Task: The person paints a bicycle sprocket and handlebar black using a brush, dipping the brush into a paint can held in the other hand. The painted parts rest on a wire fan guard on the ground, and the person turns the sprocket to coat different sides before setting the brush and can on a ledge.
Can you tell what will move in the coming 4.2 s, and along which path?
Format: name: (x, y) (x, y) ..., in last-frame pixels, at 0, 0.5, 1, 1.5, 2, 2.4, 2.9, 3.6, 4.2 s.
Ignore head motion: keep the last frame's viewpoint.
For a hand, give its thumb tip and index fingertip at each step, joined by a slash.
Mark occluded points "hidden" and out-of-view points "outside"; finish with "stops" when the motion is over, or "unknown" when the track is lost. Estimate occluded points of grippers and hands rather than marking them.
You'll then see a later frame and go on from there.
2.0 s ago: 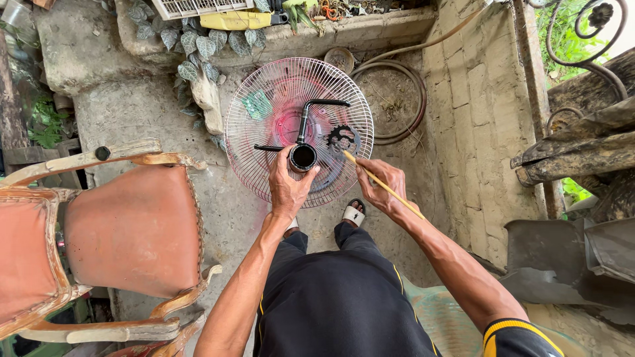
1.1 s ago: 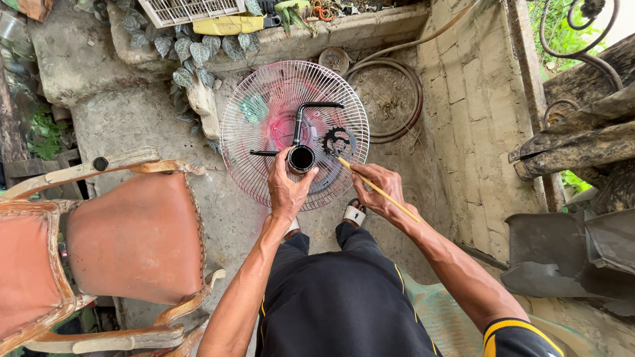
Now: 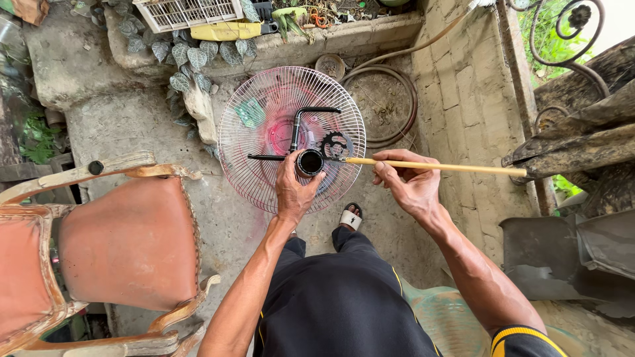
small can of black paint: (310, 164) (319, 166) (322, 168) (306, 165) (301, 168) (303, 167) stops
long wooden paintbrush: (427, 166) (393, 166) (393, 169) (421, 162) (385, 184) (383, 182) (383, 185) (392, 182) (390, 183)
left hand: (324, 174)/(304, 151) (332, 178)/(312, 152) (337, 180)/(318, 154) (322, 174)/(300, 153) (318, 177)/(296, 157) (319, 176)/(297, 156) (321, 177)/(300, 155) stops
right hand: (378, 165)/(375, 156) (354, 164)/(353, 157) (353, 167)/(351, 160) (387, 159)/(384, 152) (364, 172)/(363, 164) (361, 171)/(359, 162) (361, 176)/(358, 167) (374, 172)/(371, 164) (371, 173)/(369, 164)

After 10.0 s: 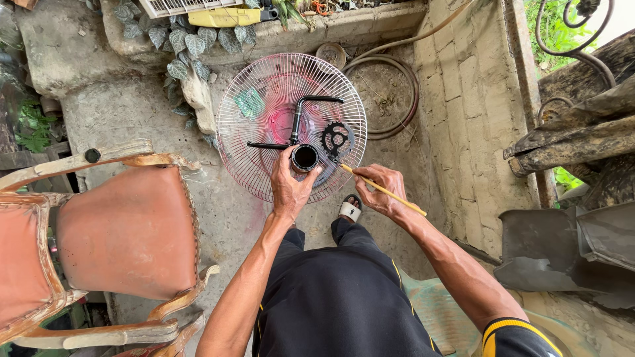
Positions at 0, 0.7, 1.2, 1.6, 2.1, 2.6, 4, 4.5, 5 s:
small can of black paint: (304, 159) (305, 157) (307, 158) (307, 158) (306, 156) (309, 156) (332, 160) (327, 159) (316, 160)
long wooden paintbrush: (379, 187) (379, 182) (386, 186) (387, 187) (384, 175) (387, 185) (402, 156) (434, 158) (399, 185)
left hand: (320, 169)/(298, 147) (321, 168)/(300, 146) (322, 169)/(301, 147) (322, 168)/(301, 146) (322, 167)/(300, 145) (324, 166)/(304, 144) (347, 172)/(329, 145) (341, 169)/(322, 144) (330, 171)/(310, 147)
right hand: (358, 177)/(354, 169) (357, 172)/(354, 162) (365, 177)/(361, 168) (365, 176)/(361, 168) (363, 164)/(361, 155) (367, 176)/(364, 168) (364, 154)/(363, 148) (393, 150)/(390, 145) (380, 172)/(380, 163)

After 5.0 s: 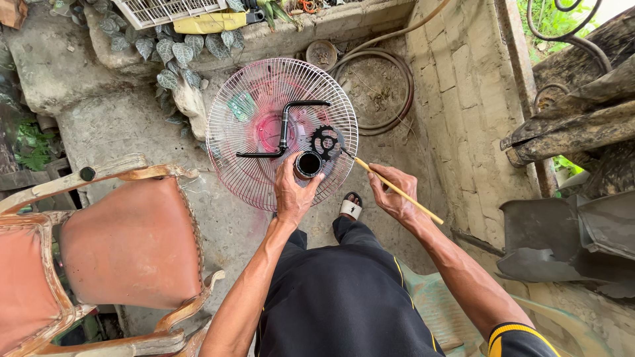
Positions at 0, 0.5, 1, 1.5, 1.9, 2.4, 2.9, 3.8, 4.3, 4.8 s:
long wooden paintbrush: (393, 186) (388, 188) (387, 190) (383, 197) (383, 199) (378, 199) (378, 200) (372, 200) (378, 197) (385, 187)
right hand: (373, 174)/(373, 165) (368, 176)/(368, 167) (369, 177)/(368, 169) (362, 184)/(361, 176) (362, 185)/(360, 177) (358, 186)/(356, 178) (356, 187)/(354, 178) (352, 185)/(350, 177) (357, 185)/(355, 177) (368, 176)/(366, 167)

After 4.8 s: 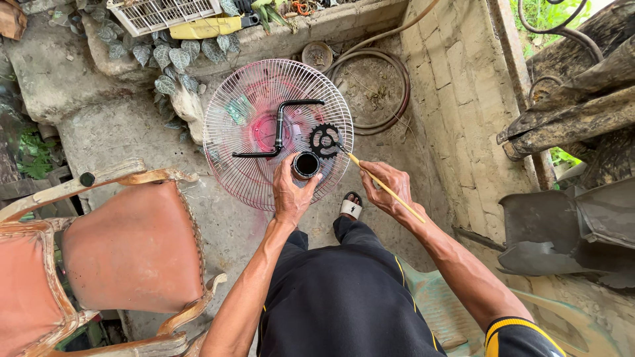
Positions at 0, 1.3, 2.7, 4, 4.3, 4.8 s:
small can of black paint: (306, 166) (323, 166) (318, 163) stops
long wooden paintbrush: (381, 183) (397, 171) (419, 162) (395, 156) stops
left hand: (320, 176)/(299, 154) (336, 178)/(316, 152) (333, 172)/(311, 151) stops
right hand: (364, 173)/(362, 164) (360, 163)/(358, 161) (392, 156)/(386, 157) (372, 150)/(368, 142) stops

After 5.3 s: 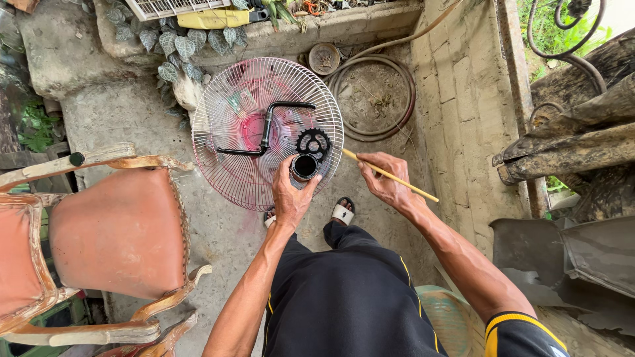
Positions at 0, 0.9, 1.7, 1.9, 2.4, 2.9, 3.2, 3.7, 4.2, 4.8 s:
small can of black paint: (304, 168) (300, 167) (300, 165) (300, 165) (298, 163) (298, 163) (297, 162) (296, 162) stops
long wooden paintbrush: (386, 174) (378, 188) (374, 194) (373, 194) (375, 197) (375, 196) (375, 197) (370, 198) (370, 201) (377, 189)
left hand: (320, 177)/(298, 157) (316, 178)/(295, 155) (313, 177)/(296, 152) (314, 177)/(297, 151) (312, 177)/(295, 151) (312, 175)/(295, 150) (311, 174)/(293, 149) (310, 175)/(293, 150) stops
right hand: (361, 164)/(357, 154) (356, 178)/(354, 169) (352, 179)/(352, 171) (351, 181)/(351, 172) (354, 184)/(354, 176) (355, 184)/(355, 175) (355, 184)/(354, 176) (350, 187)/(349, 178) (350, 189)/(348, 180) (357, 174)/(357, 165)

